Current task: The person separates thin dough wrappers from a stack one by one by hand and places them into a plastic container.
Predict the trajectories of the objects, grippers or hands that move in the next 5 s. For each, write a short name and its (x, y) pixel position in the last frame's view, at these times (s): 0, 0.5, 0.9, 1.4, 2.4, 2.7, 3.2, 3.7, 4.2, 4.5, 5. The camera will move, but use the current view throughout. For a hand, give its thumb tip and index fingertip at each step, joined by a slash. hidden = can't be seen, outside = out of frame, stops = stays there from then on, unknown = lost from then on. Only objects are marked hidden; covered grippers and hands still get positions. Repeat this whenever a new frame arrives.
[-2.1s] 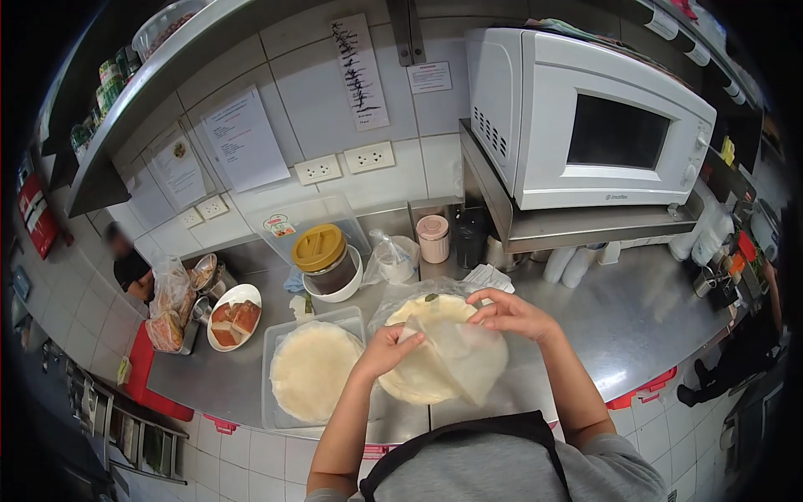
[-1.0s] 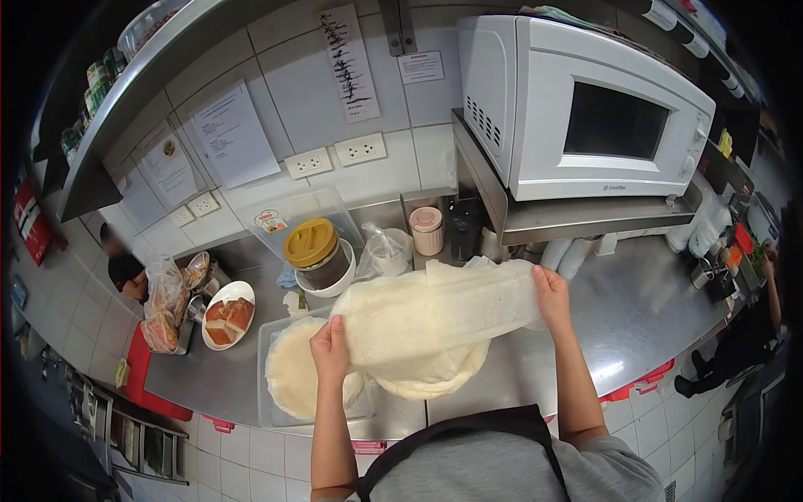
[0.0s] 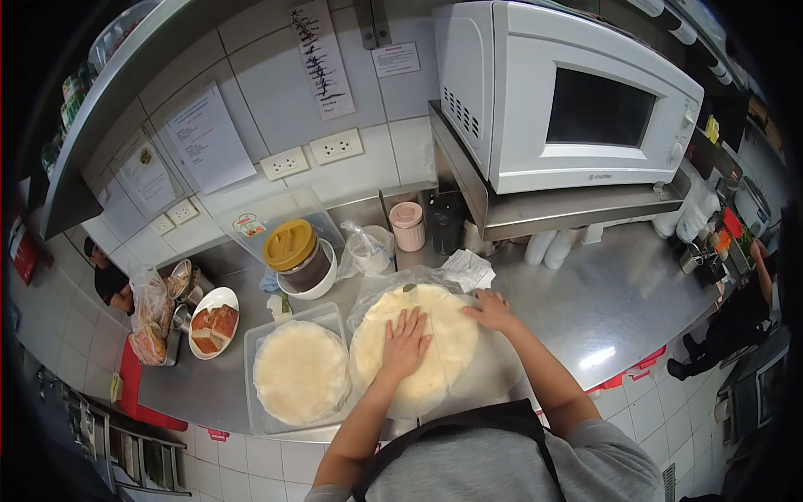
thin round dough wrapper: (483, 358) (480, 359) (483, 363) (480, 369) (587, 397) (607, 390) (581, 361) (296, 380) (301, 376) (307, 370) (298, 373)
right hand: (464, 310)/(477, 294) (495, 325)/(498, 327) (508, 353)/(511, 350) (456, 337)/(464, 326) (511, 385)/(511, 383) (518, 358)/(516, 353) (534, 363)/(550, 353) outside outside (442, 428)/(447, 417) (443, 356)/(443, 325)

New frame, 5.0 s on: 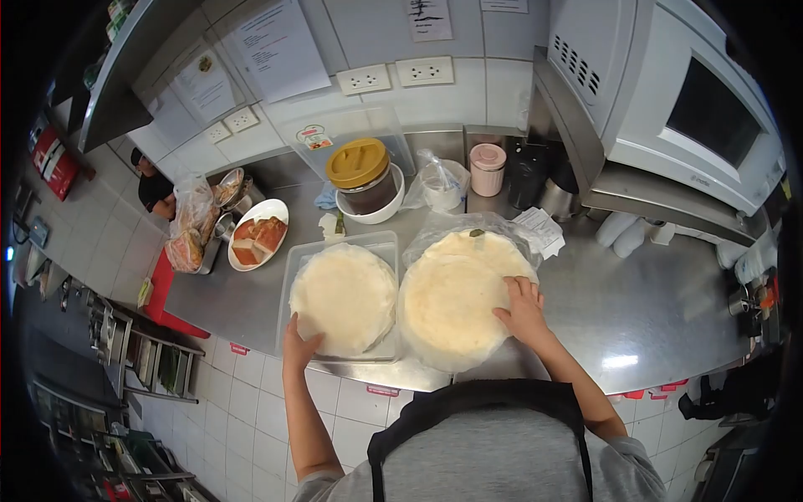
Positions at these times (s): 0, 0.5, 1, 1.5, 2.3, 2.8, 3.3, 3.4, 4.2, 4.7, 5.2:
thin round dough wrapper: (454, 311) (463, 309) (517, 309) (491, 303) (502, 315) (503, 308) (456, 264) (438, 236) (480, 316) (485, 322) (486, 313)
left hand: (319, 334)/(297, 315) (458, 335)/(458, 300) (487, 310)/(491, 279) (468, 264)/(476, 265) (496, 298)/(498, 301) (500, 284)/(497, 281) (428, 222)/(429, 225) (416, 201)/(416, 203) (463, 288)/(462, 284) (491, 285)/(489, 285) (470, 271)/(464, 277)
right hand: (499, 313)/(507, 280) (502, 308)/(506, 281) (517, 272)/(516, 258) (502, 273)/(502, 252) (512, 300)/(520, 305) (509, 306)/(519, 304) (467, 263)/(450, 235) (451, 251)/(437, 219) (505, 320)/(499, 307) (502, 313)/(496, 300) (508, 296)/(503, 288)

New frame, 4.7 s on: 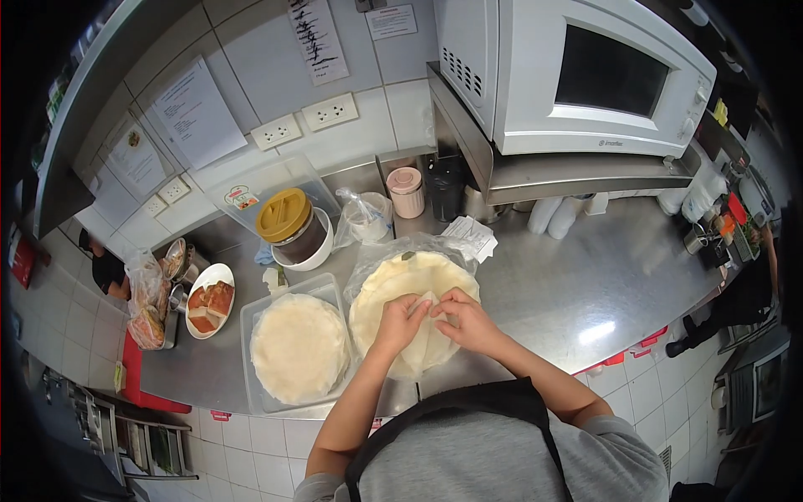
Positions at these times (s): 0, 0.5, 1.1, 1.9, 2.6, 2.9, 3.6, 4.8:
thin round dough wrapper: (424, 339) (423, 331) (406, 337) (422, 326) (422, 333) (422, 332) (423, 328) (449, 331)
left hand: (428, 303)/(427, 303) (404, 295)/(401, 301) (413, 297)/(406, 297) (393, 293)/(386, 290) (402, 294)/(393, 281) (403, 292)/(399, 284) (410, 293)/(408, 286) (423, 310)/(417, 313)
right hand: (445, 326)/(436, 315) (448, 308)/(441, 302) (415, 324)/(414, 304) (419, 306)/(409, 283) (411, 292)/(401, 287) (411, 293)/(400, 286) (422, 299)/(414, 292) (449, 293)/(445, 257)

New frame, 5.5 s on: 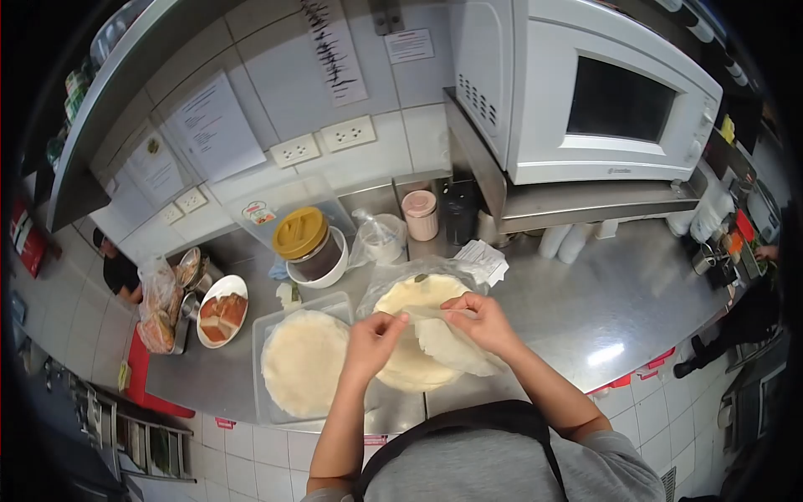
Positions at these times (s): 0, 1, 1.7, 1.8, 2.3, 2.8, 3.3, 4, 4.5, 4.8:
thin round dough wrapper: (442, 341) (439, 349) (445, 355) (445, 356) (437, 339) (455, 351) (432, 327) (447, 346) (417, 324) (446, 333)
thin round dough wrapper: hidden hidden hidden hidden (472, 329) (472, 351) (472, 318) (470, 348) (479, 317) (476, 339)
left hand: (402, 317)/(400, 327) (414, 308)/(412, 315) (435, 307)/(434, 313) (435, 306)/(432, 312) (409, 307)/(409, 315) (436, 309)/(437, 314) (394, 304)/(396, 314) (434, 312)/(436, 320) (385, 307)/(385, 326) (420, 315)/(420, 303)
right hand: (447, 317)/(450, 316) (461, 299)/(467, 306) (444, 304)/(447, 306) (441, 307)/(446, 307) (472, 291)/(470, 297) (450, 307)/(448, 305) (485, 279)/(489, 290) (446, 310)/(451, 313) (486, 283)/(495, 299) (458, 304)/(459, 315)

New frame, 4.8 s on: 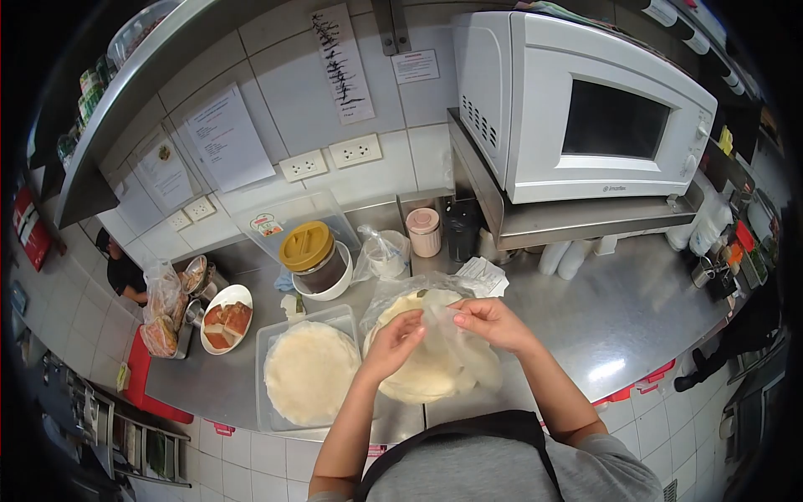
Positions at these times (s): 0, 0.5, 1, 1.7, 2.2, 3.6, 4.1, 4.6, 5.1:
thin round dough wrapper: (445, 345) (442, 362) (431, 341) (424, 339) (431, 349) (394, 336) (325, 364) (294, 375) (250, 373)
thin round dough wrapper: (474, 351) (466, 362) (475, 340) (467, 336) (465, 347) (485, 322) (530, 326) (507, 340) (304, 369)
left hand: (421, 328)/(422, 317) (437, 329)/(434, 332) (413, 324)/(413, 331) (409, 320)/(402, 332) (418, 327)/(422, 330) (353, 318)/(355, 336) (328, 323)/(341, 326) (271, 366)/(275, 374) (261, 359)/(259, 355)
right hand: (457, 317)/(459, 328) (448, 324)/(453, 321) (458, 315)/(463, 319) (461, 301)/(475, 314) (454, 315)/(458, 322) (511, 278)/(518, 296) (519, 293)/(525, 310) (491, 304)/(498, 318) (286, 327)/(289, 338)

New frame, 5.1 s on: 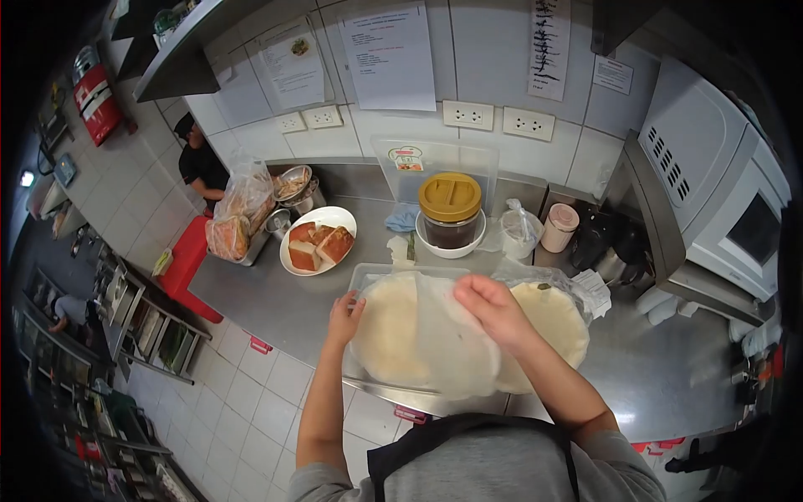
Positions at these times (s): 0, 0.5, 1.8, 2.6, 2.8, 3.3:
thin round dough wrapper: (454, 339) (407, 326) stops
left hand: (360, 299)/(355, 293) (364, 312)/(365, 298) (404, 318)/(403, 294) (421, 312)/(422, 289) (422, 313)/(423, 290) (480, 306)/(473, 280)
right hand: (460, 290)/(455, 302) (446, 308)/(449, 286) (412, 332)/(441, 303) (492, 361)/(498, 339) (498, 364)/(503, 338) (567, 315)/(559, 317)

